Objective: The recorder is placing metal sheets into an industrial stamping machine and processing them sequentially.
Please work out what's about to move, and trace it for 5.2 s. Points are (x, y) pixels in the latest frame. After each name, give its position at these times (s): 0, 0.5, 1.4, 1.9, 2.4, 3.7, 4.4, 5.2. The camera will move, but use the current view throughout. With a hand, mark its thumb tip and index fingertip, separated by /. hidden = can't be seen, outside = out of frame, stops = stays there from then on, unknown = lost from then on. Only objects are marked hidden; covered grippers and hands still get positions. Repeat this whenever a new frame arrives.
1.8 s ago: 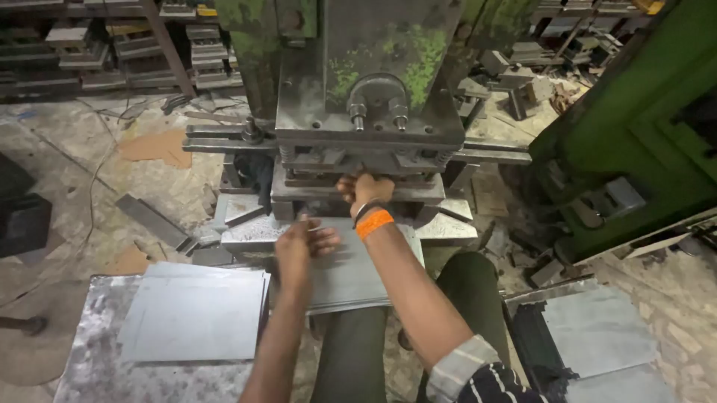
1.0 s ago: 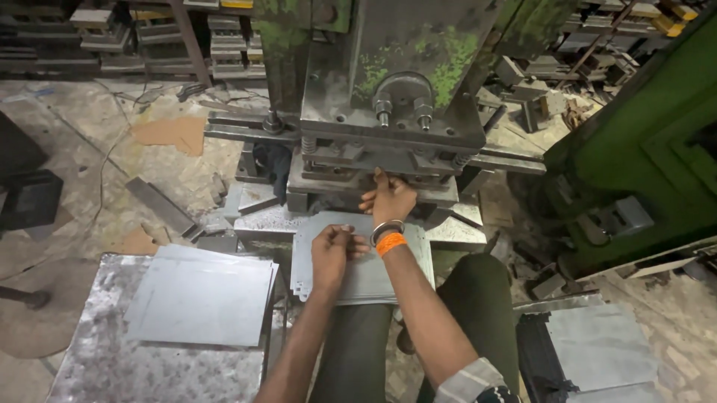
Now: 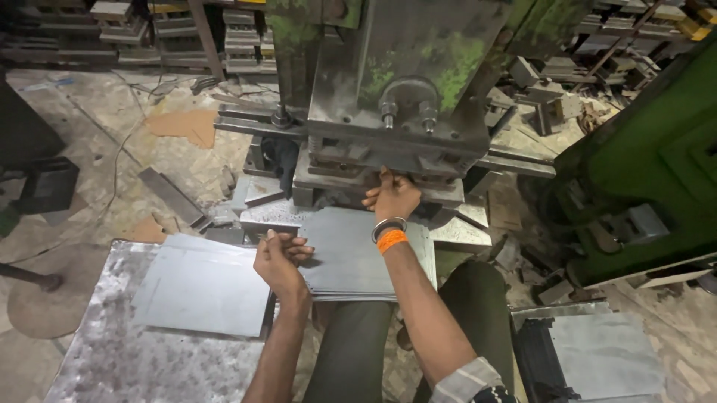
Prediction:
notched gray metal sheet: (387, 161) (386, 167) (369, 252) hidden hidden hidden hidden hidden
stack of notched metal sheets: (361, 254) (361, 254) (369, 255) (374, 255) (427, 270) (383, 250) (478, 329) (603, 342)
left hand: (270, 231)/(285, 238) (267, 231)/(283, 237) (335, 256)/(293, 237) (356, 262)/(306, 231) (391, 265)/(355, 234) (339, 245)/(313, 210) (407, 328)/(388, 314) (564, 380)/(528, 351)
right hand: (384, 172)/(379, 182) (389, 171)/(383, 178) (428, 270)/(440, 259) (428, 265)/(431, 268) (474, 296)/(475, 287) (426, 254)/(445, 228) (526, 337)/(525, 326) (622, 352)/(644, 343)

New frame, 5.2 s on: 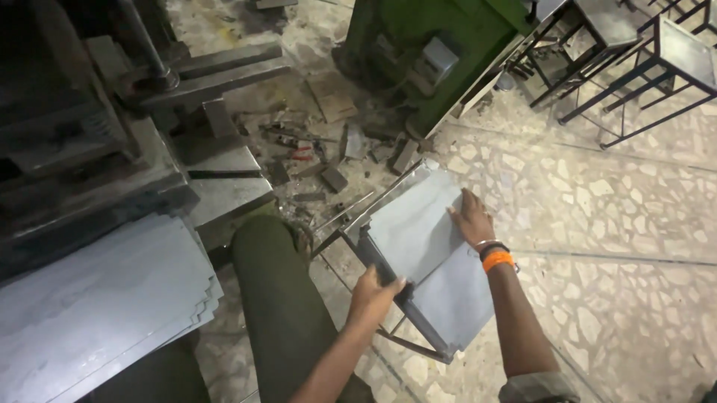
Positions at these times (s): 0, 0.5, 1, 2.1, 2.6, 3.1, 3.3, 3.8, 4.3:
stack of notched metal sheets: (419, 226) (428, 224) (419, 241) (413, 241) (413, 241) (413, 241) (413, 241) (413, 241) hidden
stack of notched metal sheets: (95, 308) (95, 308) (95, 308) (112, 334) (164, 234) (137, 248) (141, 247) (171, 240) (370, 288)
left hand: (402, 283)/(372, 270) (444, 253)/(419, 257) (393, 247)/(373, 229) (63, 378)/(59, 362) (110, 277)/(87, 274) (107, 277)/(35, 277) (103, 279)/(50, 274) (127, 277)/(112, 278) (315, 345)/(311, 358)
right hand: (450, 209)/(465, 189) (463, 213)/(474, 193) (418, 190)/(424, 174) (210, 284)/(211, 256) (244, 201)/(255, 185) (220, 219)/(226, 179) (218, 212)/(218, 178) (241, 203)/(254, 194) (417, 237)/(436, 233)

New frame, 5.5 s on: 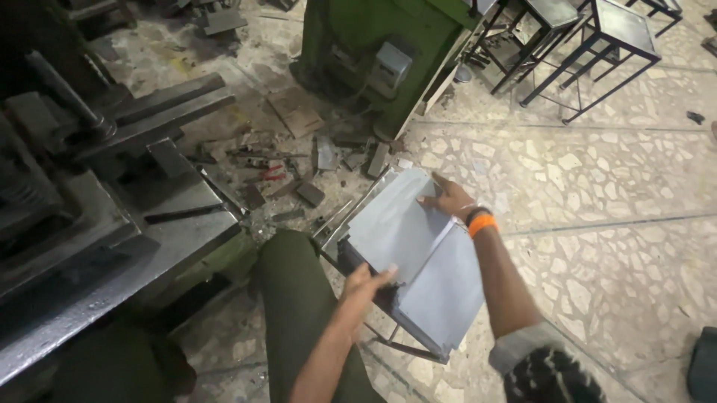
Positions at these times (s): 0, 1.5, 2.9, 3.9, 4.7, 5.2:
stack of notched metal sheets: (398, 227) (380, 275) stops
left hand: (392, 272)/(365, 268) (99, 330)/(51, 326) outside outside outside outside
right hand: (421, 203)/(432, 171) (159, 322)/(155, 289) outside outside/(122, 402) outside outside

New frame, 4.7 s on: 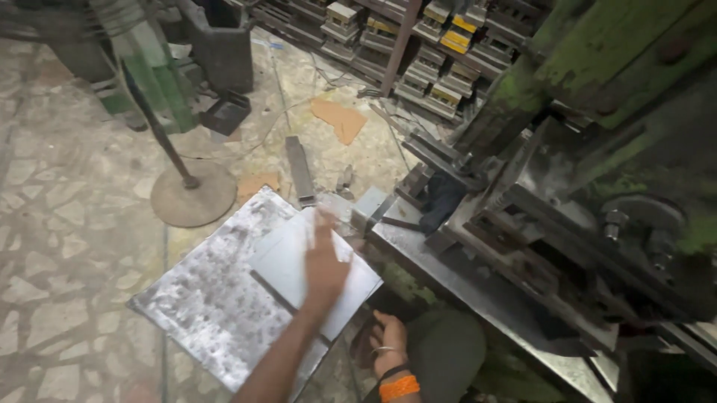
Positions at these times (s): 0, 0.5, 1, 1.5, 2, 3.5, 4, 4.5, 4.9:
stack of rectangular metal sheets: (314, 274) (353, 297) stops
gray metal sheet: (314, 272) (302, 244) (469, 300) (535, 282) (549, 260) (557, 267) (549, 275) (488, 339) (487, 341)
gray metal sheet: hidden hidden hidden hidden hidden hidden (323, 279) (289, 259) (426, 294)
left hand: (359, 248)/(330, 215) (262, 196)/(255, 200) (404, 287)/(404, 259) (472, 239)/(471, 248) (471, 366)/(479, 364) (472, 370)/(481, 364) (389, 277)/(369, 262) (251, 225)/(235, 233) (363, 255)/(356, 245)
right hand: (380, 315)/(376, 312) (371, 303)/(380, 294) (521, 379)/(518, 377) (525, 303)/(523, 302) (554, 268)/(546, 269) (555, 274)/(541, 278) (550, 287)/(548, 282) (473, 371)/(466, 368) (453, 397)/(450, 378)

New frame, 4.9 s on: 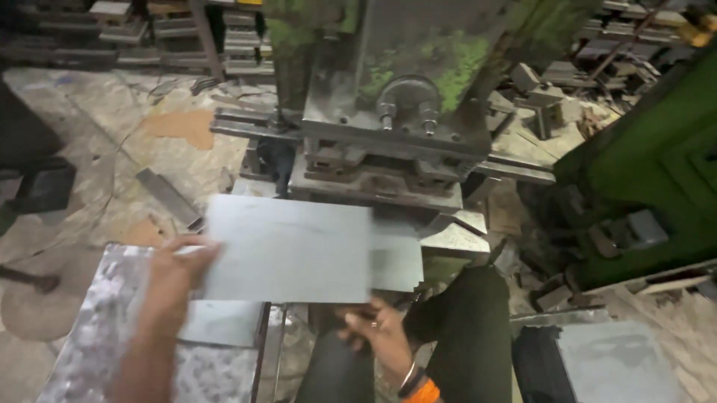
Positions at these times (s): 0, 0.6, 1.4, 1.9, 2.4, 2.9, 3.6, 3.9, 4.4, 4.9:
gray metal sheet: (287, 250) (387, 169) (387, 164) (383, 167) (374, 176) (373, 183) (360, 266) stops
gray metal sheet: hidden hidden hidden hidden (179, 301) (167, 313) (310, 266) (371, 225) (385, 202) (386, 172)
left hand: (214, 251)/(205, 246) (320, 217)/(327, 215) (318, 228)/(324, 227) (258, 233)/(260, 232) (254, 233)/(254, 231) (122, 288)/(93, 307) (237, 236)/(237, 241) (305, 202)/(308, 205) (317, 203)/(317, 202) (333, 239)/(343, 238)
right hand: (350, 314)/(348, 301) (386, 177)/(383, 177) (386, 174)/(383, 181) (383, 175)/(377, 185) (383, 184)/(385, 183) (375, 186)/(373, 190) (371, 331)/(389, 308) (385, 262)/(385, 267) (385, 224)/(381, 235) (385, 180)/(380, 178)

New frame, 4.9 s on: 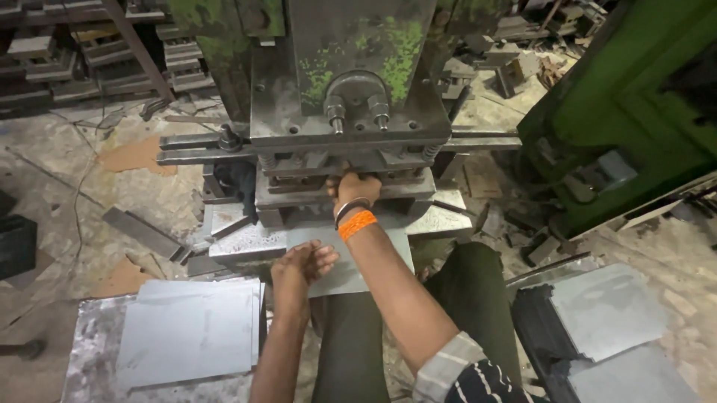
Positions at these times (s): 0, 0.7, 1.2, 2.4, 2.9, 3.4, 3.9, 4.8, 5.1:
gray metal sheet: (347, 168) (348, 171) (340, 177) (322, 287) (331, 296) stops
gray metal sheet: hidden hidden (164, 348) (156, 330) (342, 237) (345, 177) (349, 179) (346, 186) (346, 186)
left hand: (307, 246)/(317, 243) (268, 254)/(277, 250) (253, 250)/(262, 245) (41, 334)/(50, 351) (272, 250)/(278, 238) (280, 264)/(290, 258) (266, 269)/(273, 265) (258, 262)/(265, 257) (253, 260)/(258, 254)
right hand: (351, 174)/(346, 173) (349, 183)/(346, 190) (347, 186)/(343, 194) (337, 326)/(339, 353) (356, 272)/(355, 281) (349, 185)/(354, 179) (351, 189)/(350, 196) (350, 196)/(348, 205) (352, 194)/(350, 195)

